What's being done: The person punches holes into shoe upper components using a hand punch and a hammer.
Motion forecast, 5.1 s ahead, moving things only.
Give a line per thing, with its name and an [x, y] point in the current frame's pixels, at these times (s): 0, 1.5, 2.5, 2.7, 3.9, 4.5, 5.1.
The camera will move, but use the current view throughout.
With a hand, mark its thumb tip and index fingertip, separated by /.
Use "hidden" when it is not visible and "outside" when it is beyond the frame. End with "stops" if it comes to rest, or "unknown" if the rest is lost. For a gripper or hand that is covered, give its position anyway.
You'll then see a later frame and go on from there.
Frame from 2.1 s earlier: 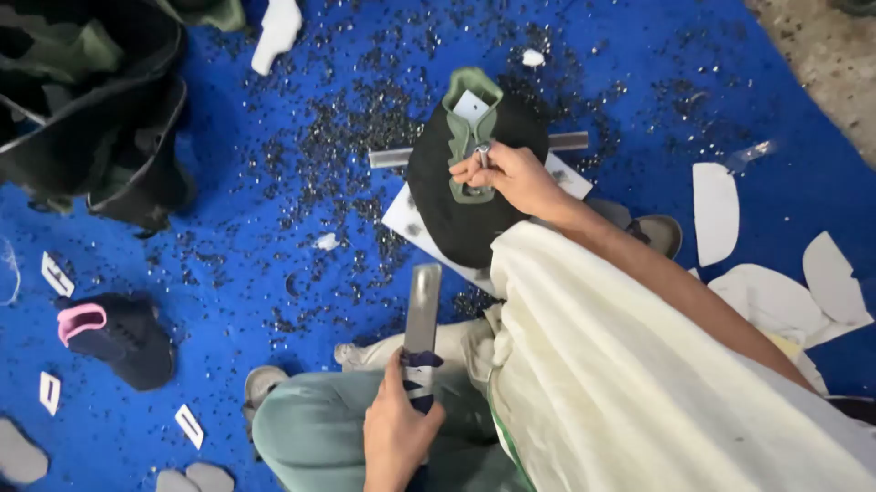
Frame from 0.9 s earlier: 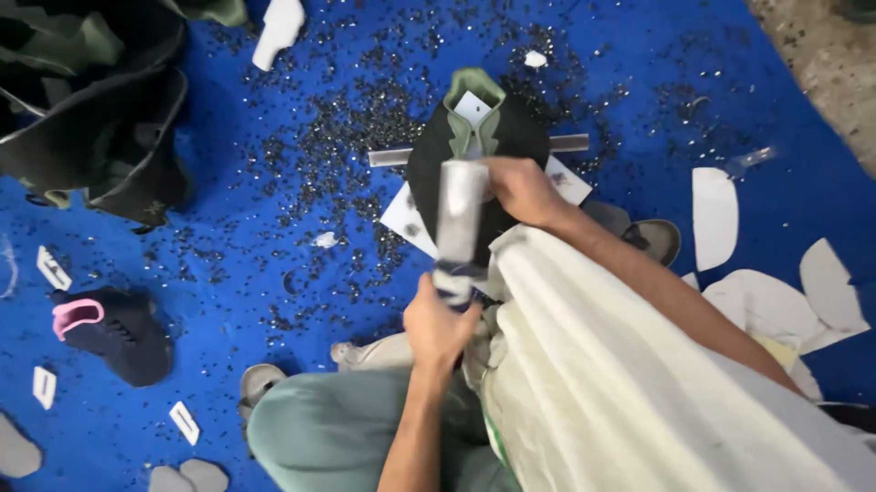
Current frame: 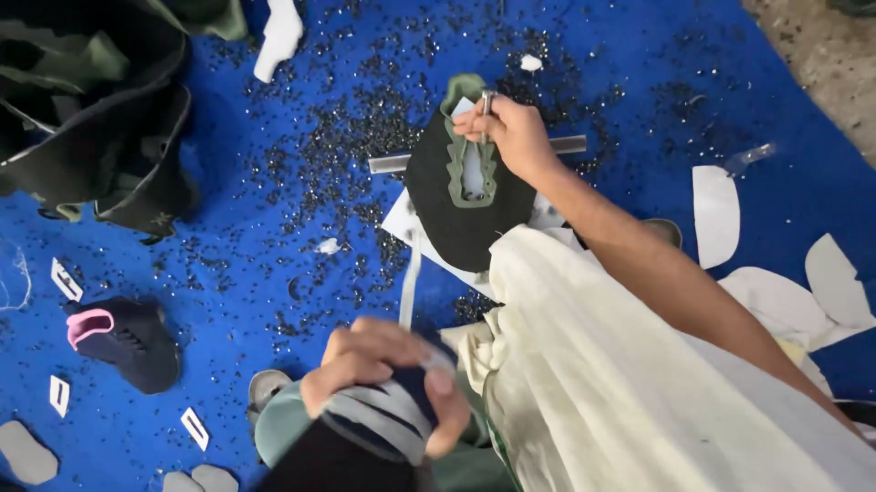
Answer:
flat metal bar hammer with wrapped handle: [359, 444] [380, 378] [372, 425] [425, 234] [421, 285] [442, 343] [442, 343]
slim metal hole punch: [486, 116] [443, 199] [455, 135] [447, 148] [499, 73] outside outside
black shoe upper with green trim: [469, 178] [469, 178] [469, 178] [469, 178] [469, 178] outside hidden
left hand: [441, 356]/[380, 370] [446, 314]/[414, 305] [426, 333]/[390, 338] [450, 285]/[422, 276] [445, 343]/[404, 319] outside [446, 280]/[422, 253]
right hand: [478, 115]/[473, 120] [442, 194]/[426, 189] [449, 141]/[440, 142] [453, 151]/[437, 142] [488, 75]/[474, 81] outside outside

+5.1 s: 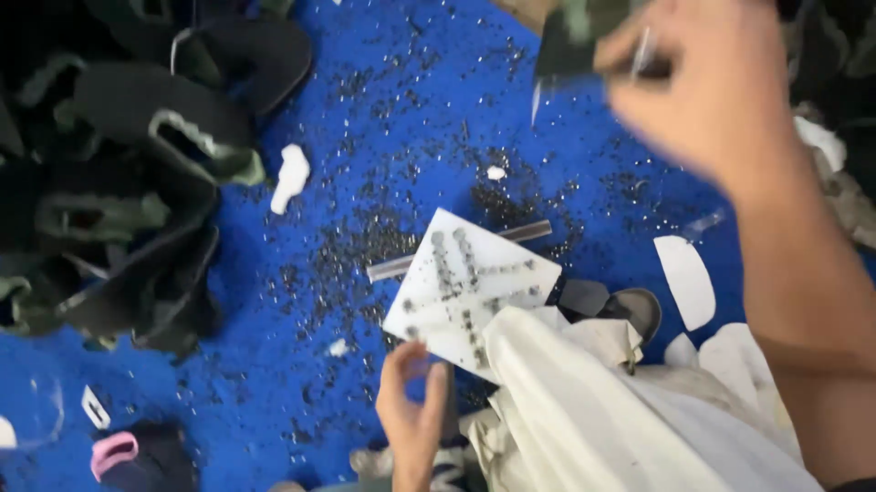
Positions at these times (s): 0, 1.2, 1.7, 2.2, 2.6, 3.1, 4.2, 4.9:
flat metal bar hammer with wrapped handle: [446, 424] [446, 424] [446, 424] [441, 429] outside [349, 385] [383, 324] [270, 487]
slim metal hole punch: [641, 52] [476, 150] [470, 204] [464, 247] [456, 260] [458, 232] [453, 197] [454, 196]
black shoe upper with green trim: [595, 41] [431, 172] [449, 253] stops
left hand: [440, 367]/[417, 345] [391, 221]/[408, 187] [471, 344]/[468, 307] [469, 469]/[423, 417] [400, 489]/[379, 467] [432, 423]/[398, 422] [445, 375]/[413, 369] [431, 399]/[392, 405]
right hand: [626, 76]/[611, 51] [472, 165]/[441, 135] [513, 301]/[490, 275] [457, 251]/[454, 251] [455, 267]/[436, 257] [453, 227]/[446, 229] [443, 207]/[444, 214] [444, 193]/[442, 197]

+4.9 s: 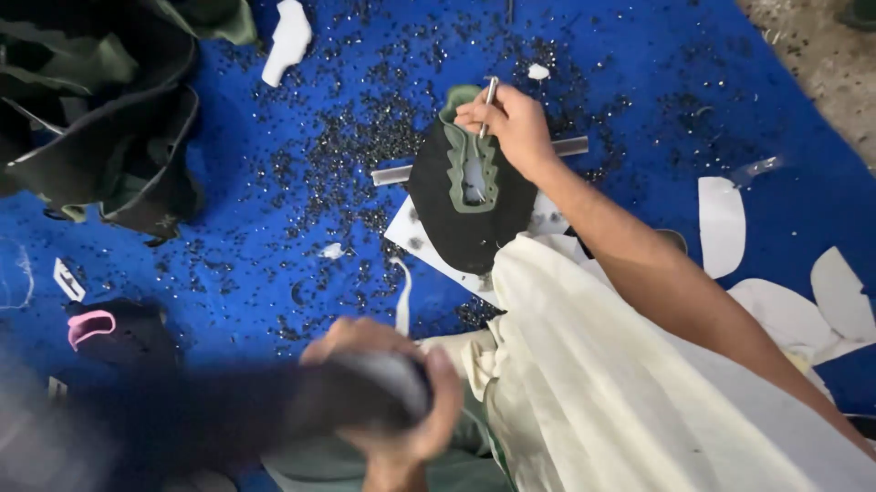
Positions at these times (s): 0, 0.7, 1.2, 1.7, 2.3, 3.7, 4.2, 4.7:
flat metal bar hammer with wrapped handle: [260, 417] [273, 360] [399, 263] [415, 257] [412, 251] [450, 363] [486, 313] [486, 313]
slim metal hole punch: [487, 107] [452, 166] [453, 145] [459, 160] [466, 129] [566, 105] outside [706, 69]
black shoe upper with green trim: [472, 180] [472, 180] [472, 180] [472, 180] [472, 180] [472, 180] outside hidden
left hand: [444, 333]/[401, 334] [441, 377]/[396, 374] [445, 312]/[413, 307] [450, 303]/[425, 291] [450, 297]/[423, 289] [442, 398]/[405, 365] outside [448, 227]/[408, 193]
right hand: [477, 102]/[473, 106] [440, 174]/[438, 177] [439, 165]/[434, 167] [449, 170]/[442, 164] [448, 139]/[439, 143] [585, 95]/[567, 102] outside [686, 84]/[696, 64]

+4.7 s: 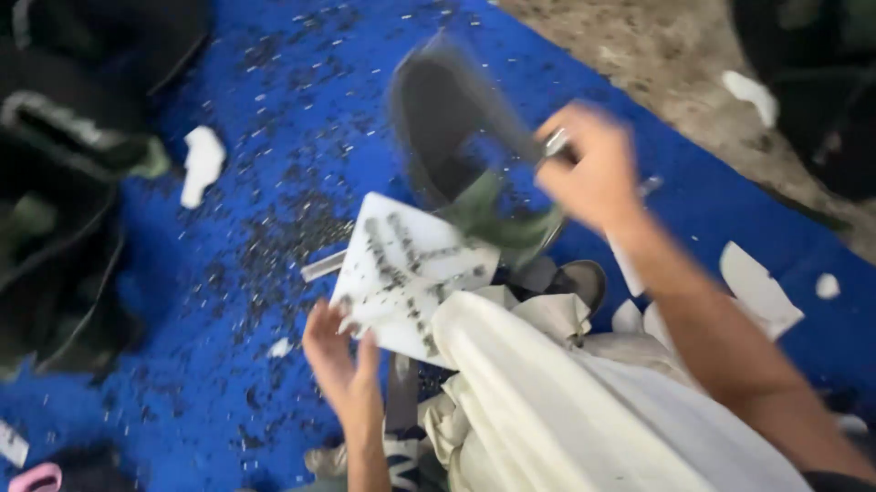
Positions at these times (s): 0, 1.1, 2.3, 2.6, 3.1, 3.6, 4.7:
flat metal bar hammer with wrapped handle: [401, 430] [401, 430] outside [382, 353] [362, 475] outside outside
slim metal hole punch: [553, 145] hidden [408, 271] [418, 226] [402, 263] [395, 223] [389, 191]
black shoe upper with green trim: [472, 157] [390, 261] stops
left hand: [366, 331]/[321, 307] [420, 348]/[413, 306] outside [421, 397]/[397, 393] [421, 398]/[397, 393] [388, 475]/[328, 479] [380, 459]/[327, 475]
right hand: [541, 158]/[544, 143] [464, 291]/[426, 265] [406, 272]/[386, 266] [411, 229]/[409, 241] [407, 259]/[384, 255] [397, 235]/[384, 236] [383, 196]/[378, 199]

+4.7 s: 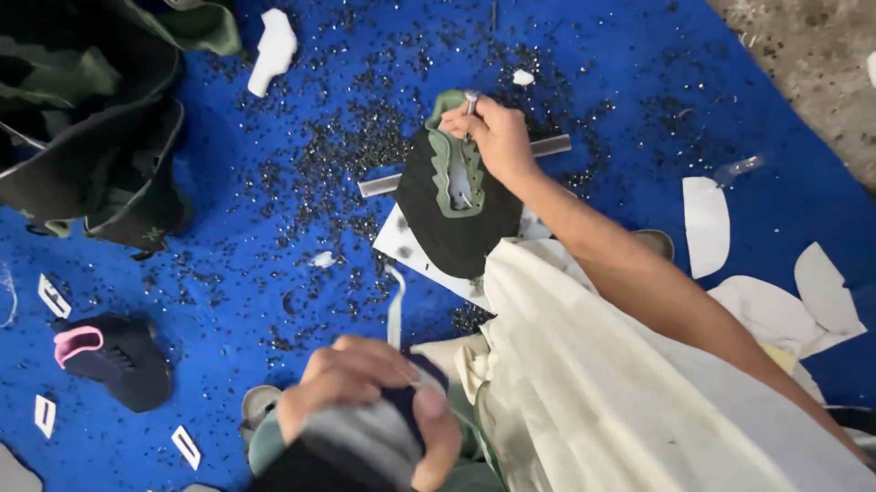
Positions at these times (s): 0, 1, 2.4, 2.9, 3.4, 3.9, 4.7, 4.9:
flat metal bar hammer with wrapped handle: [342, 451] [422, 265] [381, 314] [350, 417] [432, 366] stops
slim metal hole punch: [469, 109] hidden [438, 159] [431, 135] [578, 137] outside [620, 58] [503, 38]
black shoe upper with green trim: hidden hidden hidden hidden hidden outside [470, 109] [447, 84]
left hand: [439, 356]/[384, 357] [446, 315]/[417, 302] [438, 295]/[408, 289] [418, 331]/[380, 306] [389, 334]/[361, 309] unknown
right hand: [462, 113]/[455, 116] [435, 200]/[422, 194] [437, 155]/[429, 152] [429, 140]/[423, 138] [593, 123]/[569, 120] outside [500, 128]/[500, 108] [488, 64]/[469, 25]

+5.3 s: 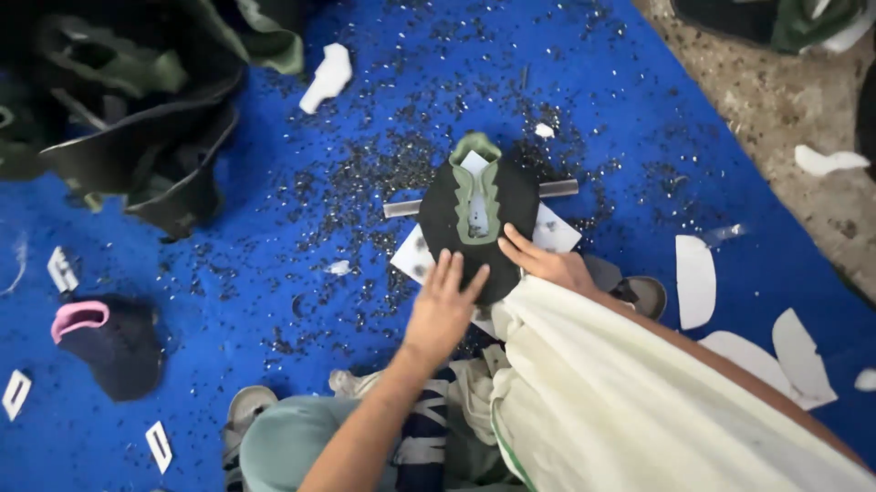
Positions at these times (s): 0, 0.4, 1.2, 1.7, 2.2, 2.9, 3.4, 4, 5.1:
flat metal bar hammer with wrapped handle: [427, 417] [427, 417] [427, 417] [427, 417] [461, 379] [492, 284] [443, 427] [462, 411] [385, 392]
slim metal hole punch: [551, 186] [571, 244] [609, 215] [555, 195] [512, 213] [519, 210] [511, 208] [515, 186] [520, 162]
black shoe upper with green trim: [478, 219] [499, 222] stops
white square punching board: [485, 247] [494, 275] [520, 264] [511, 248] stops
long narrow metal strip: [480, 200] [480, 200] [504, 220] [508, 204] stops
left hand: [467, 304]/[484, 265] [450, 276]/[420, 251] [472, 258]/[442, 223] [476, 289]/[436, 245] [469, 419]/[429, 361] [498, 344]/[468, 323] [481, 381]/[458, 359] [495, 380]/[450, 373] [489, 354]/[459, 349]
right hand: [521, 283]/[503, 243] [569, 241]/[560, 221] [600, 210]/[591, 198] [547, 196]/[539, 189] [509, 218]/[502, 218] [511, 214]/[500, 211] [507, 211]/[495, 207] [510, 187]/[503, 188] [514, 158]/[507, 163]

